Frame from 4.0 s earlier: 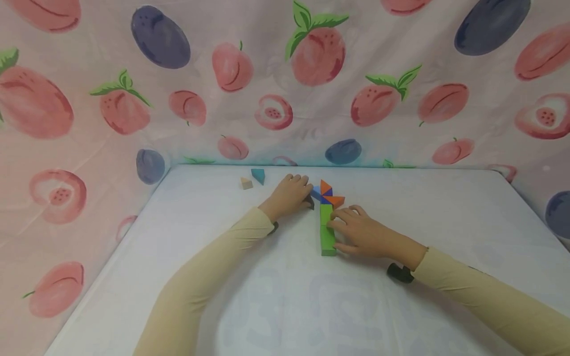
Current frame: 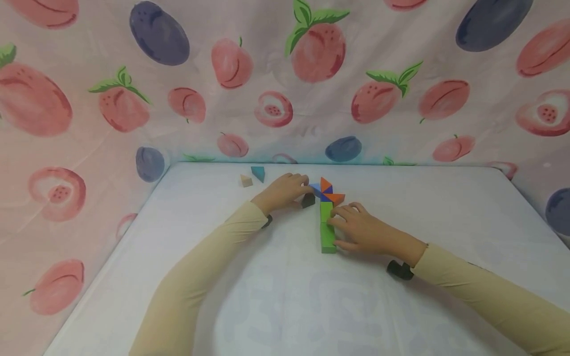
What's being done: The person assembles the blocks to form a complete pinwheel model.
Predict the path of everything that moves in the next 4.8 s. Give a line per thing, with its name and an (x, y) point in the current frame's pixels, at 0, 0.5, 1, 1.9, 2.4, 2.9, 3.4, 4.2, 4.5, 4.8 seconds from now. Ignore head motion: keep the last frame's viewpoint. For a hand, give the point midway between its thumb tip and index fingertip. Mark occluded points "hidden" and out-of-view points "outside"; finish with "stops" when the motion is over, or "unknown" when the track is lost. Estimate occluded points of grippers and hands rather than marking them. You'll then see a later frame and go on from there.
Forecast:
left hand: (309, 199) (309, 199) (309, 196) (311, 187) (306, 194) (310, 196) stops

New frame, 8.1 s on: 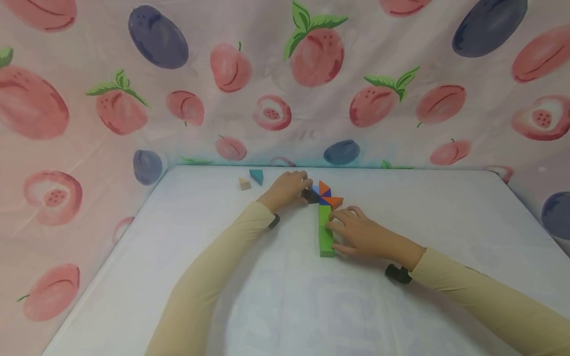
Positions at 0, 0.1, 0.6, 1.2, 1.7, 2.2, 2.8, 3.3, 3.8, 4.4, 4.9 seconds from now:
black triangular block: (310, 196) (310, 196) (310, 196) (309, 195) (310, 195) (310, 195) (310, 194) (310, 195) (310, 194) (304, 194) (298, 199)

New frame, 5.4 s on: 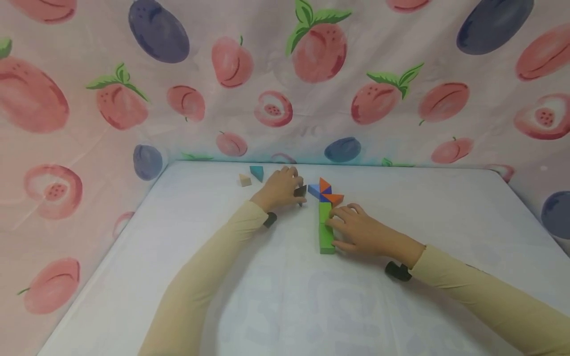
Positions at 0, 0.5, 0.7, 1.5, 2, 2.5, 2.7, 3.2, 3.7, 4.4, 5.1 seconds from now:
beige wooden triangular block: (245, 180) (245, 180) (245, 180) (245, 180) (245, 180) (245, 180) (245, 180) (246, 180) (247, 181) (246, 181) (268, 193)
left hand: (305, 194) (304, 192) (307, 190) (311, 189) (309, 190) (310, 191) (299, 180) (252, 173) (248, 177) (244, 178) (268, 191)

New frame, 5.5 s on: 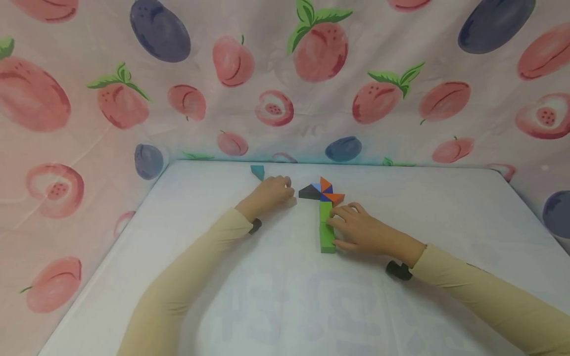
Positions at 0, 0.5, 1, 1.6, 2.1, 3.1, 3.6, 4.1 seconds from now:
beige wooden triangular block: (291, 201) hidden hidden hidden (311, 201) stops
teal triangular block: (258, 171) (258, 171) (258, 171) (258, 171) (261, 174) (268, 178) (282, 191) (292, 203)
left hand: (288, 197) (309, 200) (316, 197) (315, 193) (274, 170) (266, 176) (281, 189) (290, 201)

